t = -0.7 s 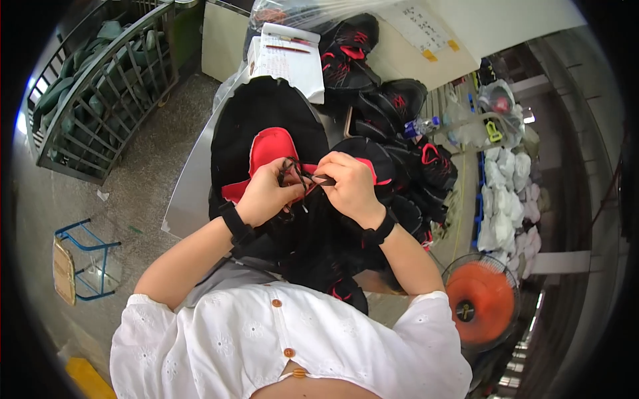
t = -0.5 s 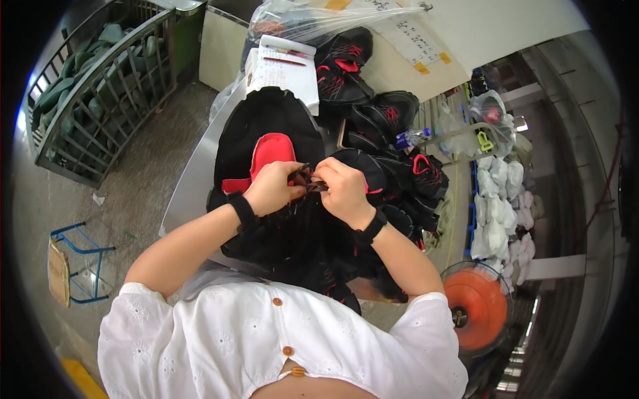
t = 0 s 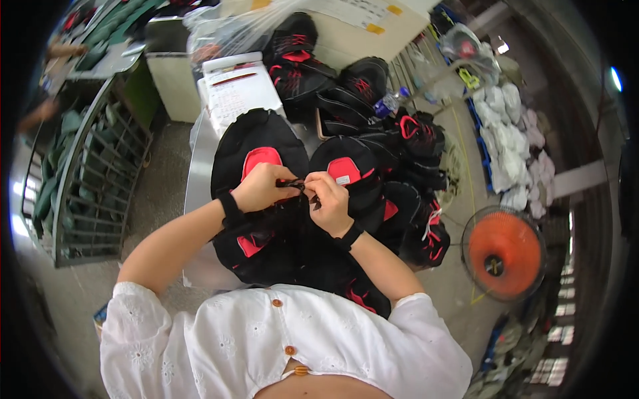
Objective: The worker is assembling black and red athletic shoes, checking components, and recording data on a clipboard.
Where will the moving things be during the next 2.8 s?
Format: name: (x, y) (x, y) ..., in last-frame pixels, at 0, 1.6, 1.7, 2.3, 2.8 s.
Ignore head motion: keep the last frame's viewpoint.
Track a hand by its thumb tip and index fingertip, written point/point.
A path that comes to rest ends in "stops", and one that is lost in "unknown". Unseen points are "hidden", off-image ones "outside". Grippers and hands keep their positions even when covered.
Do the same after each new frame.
bundle of black and red shoe uppers: (260, 190) (245, 208) (243, 212) (141, 328) (105, 396)
bundle of black and red shoe uppers: (345, 204) (345, 204) (340, 205) (371, 258) (52, 307)
left hand: (294, 196)/(294, 186) (290, 220)/(288, 213) (289, 221)/(288, 214) (132, 325)/(136, 321) unknown
right hand: (311, 190)/(312, 187) (309, 205)/(311, 189) (309, 211)/(310, 202) (491, 272)/(476, 263) unknown

